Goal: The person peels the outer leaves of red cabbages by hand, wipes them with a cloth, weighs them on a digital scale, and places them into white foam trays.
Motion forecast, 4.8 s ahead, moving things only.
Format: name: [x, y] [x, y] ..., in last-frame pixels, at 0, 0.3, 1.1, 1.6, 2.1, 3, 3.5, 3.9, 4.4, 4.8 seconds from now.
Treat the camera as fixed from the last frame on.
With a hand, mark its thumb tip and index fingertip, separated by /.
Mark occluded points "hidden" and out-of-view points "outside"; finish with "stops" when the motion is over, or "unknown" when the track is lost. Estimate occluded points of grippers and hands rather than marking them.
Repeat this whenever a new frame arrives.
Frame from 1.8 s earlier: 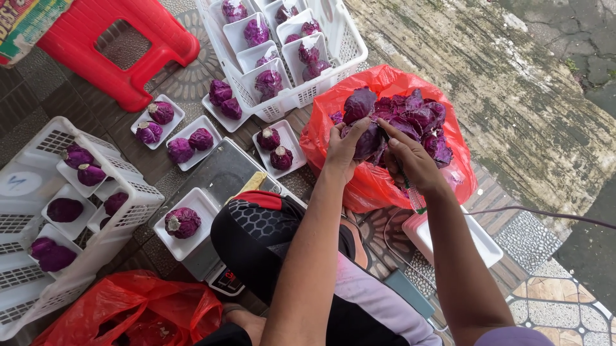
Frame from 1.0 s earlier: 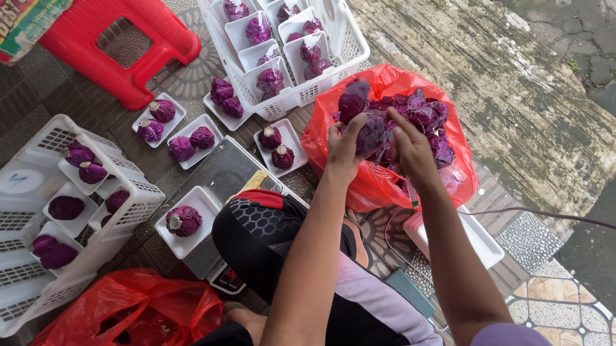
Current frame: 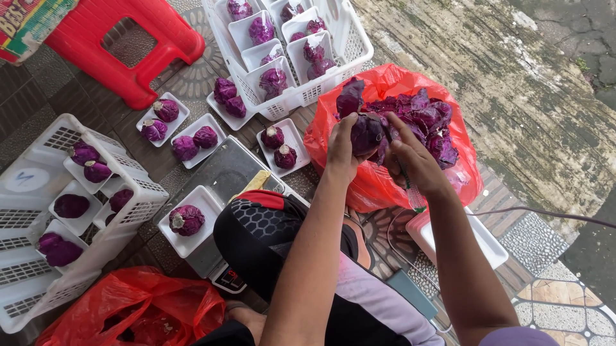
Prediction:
red cabbage: [367, 136] [372, 144] [362, 157] [378, 153] [381, 156] [301, 189] [108, 290] [132, 262] [158, 262] [168, 249]
green utility knife: [410, 187] [417, 178] [406, 162] [404, 141] [405, 142] hidden hidden hidden hidden hidden
purple cabbage leaf: [350, 97] [369, 101] [360, 121] [351, 119] [353, 124] hidden hidden hidden hidden hidden
left hand: [356, 110]/[354, 119] [370, 123]/[363, 126] [368, 137]/[357, 139] [374, 128]/[364, 142] [367, 117]/[369, 143] [289, 173]/[299, 135] [112, 264]/[118, 235] [142, 243]/[136, 248] [181, 249]/[154, 251] [189, 238]/[167, 234]
right hand: [396, 142]/[390, 112] [401, 143]/[385, 121] [399, 141]/[419, 123] [371, 154]/[399, 130] [369, 177]/[425, 126] [337, 103]/[332, 82] [187, 184]/[179, 175] [219, 218]/[213, 201] [194, 228]/[180, 214] [207, 216]/[192, 203]

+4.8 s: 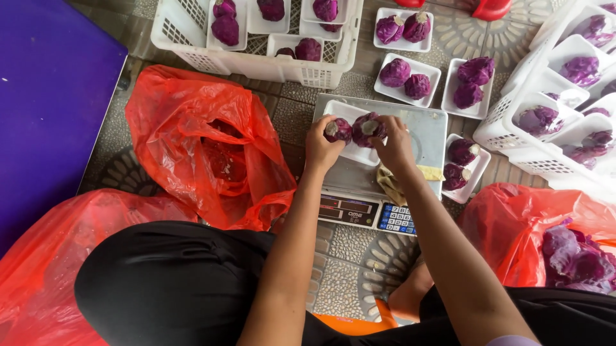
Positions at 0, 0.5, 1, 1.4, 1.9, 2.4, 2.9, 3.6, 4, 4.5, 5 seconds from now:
red cabbage: [368, 130] [380, 135] stops
red cabbage: hidden hidden hidden hidden hidden hidden hidden hidden [183, 175] [283, 153] [388, 132]
yellow cloth: [399, 182] [402, 182] [441, 133] [433, 160] [392, 233] [367, 261] stops
red plastic bag: [210, 149] [210, 149] [210, 149] [210, 149] [210, 149] [222, 142] [215, 126] [214, 147] stops
left hand: [345, 139]/[336, 116] [308, 115]/[291, 90] [366, 120]/[363, 97] [419, 171]/[427, 123] [395, 247]/[390, 223] [248, 157]/[248, 158] [144, 84]/[127, 65] [211, 173]/[209, 166] [214, 153]/[219, 157] [270, 140]/[291, 138] [392, 166]/[386, 100]
right hand: [370, 140]/[377, 119] [388, 179]/[407, 155] [460, 141]/[480, 141] [437, 152]/[455, 148] [385, 224]/[391, 211] [361, 255]/[361, 243] [344, 230]/[342, 223] [339, 221]/[337, 214] [340, 215]/[339, 208] [327, 168]/[324, 159] [403, 144]/[413, 130]

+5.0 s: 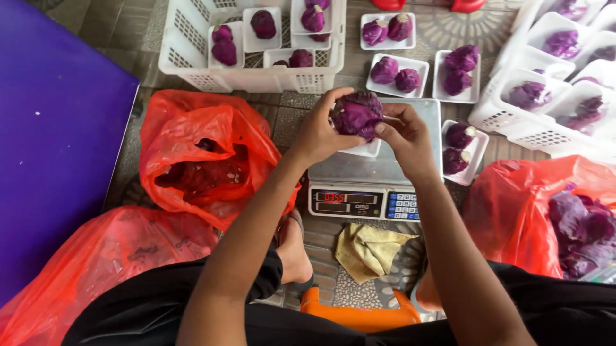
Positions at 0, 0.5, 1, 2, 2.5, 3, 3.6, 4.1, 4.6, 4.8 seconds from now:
red cabbage: [358, 115] [385, 138] [433, 138] [458, 159] [476, 163] [479, 154] [465, 150] [465, 149] [460, 156] [454, 158]
purple cabbage leaf: hidden [413, 140] [488, 143] [515, 160] [583, 163] outside stops
left hand: [366, 144]/[352, 88] [384, 155]/[383, 114] [430, 150]/[427, 121] [457, 182]/[456, 140] [480, 187]/[479, 125] [458, 133]/[484, 140] [465, 128]/[450, 142] [483, 158]/[435, 135] [467, 151]/[445, 148] [479, 152]/[440, 150]
right hand: [373, 124]/[381, 112] [417, 129]/[418, 131] [475, 142]/[473, 137] [480, 141]/[477, 139] [554, 152]/[545, 149] [604, 173]/[615, 168] [477, 163]/[490, 154] [485, 158]/[488, 156] [528, 162]/[522, 159] [477, 163]/[480, 158]

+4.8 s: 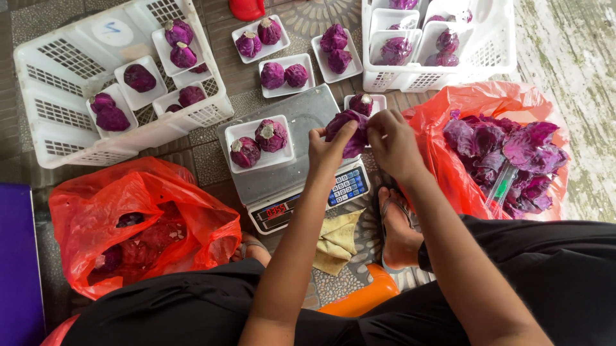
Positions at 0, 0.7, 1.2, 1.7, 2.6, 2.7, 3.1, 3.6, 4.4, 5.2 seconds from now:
red cabbage: [271, 136] [271, 136] [271, 136] [271, 136] [271, 136] [271, 136] [271, 136] [271, 136] [271, 136] [341, 89]
red cabbage: [347, 133] [356, 147] [362, 154] [363, 155] [316, 147] [328, 147] [354, 162] [343, 156] [229, 158] [271, 131]
yellow cloth: [335, 243] [335, 243] [335, 243] [335, 243] [352, 190] [356, 153] [372, 174] [351, 197] [335, 244] [335, 244]
purple cabbage leaf: hidden [378, 128] [396, 129] [525, 135] stops
left hand: [360, 121]/[337, 130] [365, 143]/[349, 133] [372, 165]/[363, 134] [353, 158]/[367, 137] [303, 128]/[307, 132] [321, 126]/[315, 134] [365, 152]/[353, 143] [355, 160]/[333, 140] [202, 156]/[221, 159] [282, 137]/[264, 120]
right hand: [369, 128]/[369, 123] [401, 124]/[402, 127] [419, 115]/[424, 116] [532, 91]/[558, 92] [357, 169]/[362, 174] [357, 130]/[370, 110] [380, 126]/[371, 127] [357, 148]/[348, 160] [300, 178]/[302, 177] [332, 94]/[360, 76]

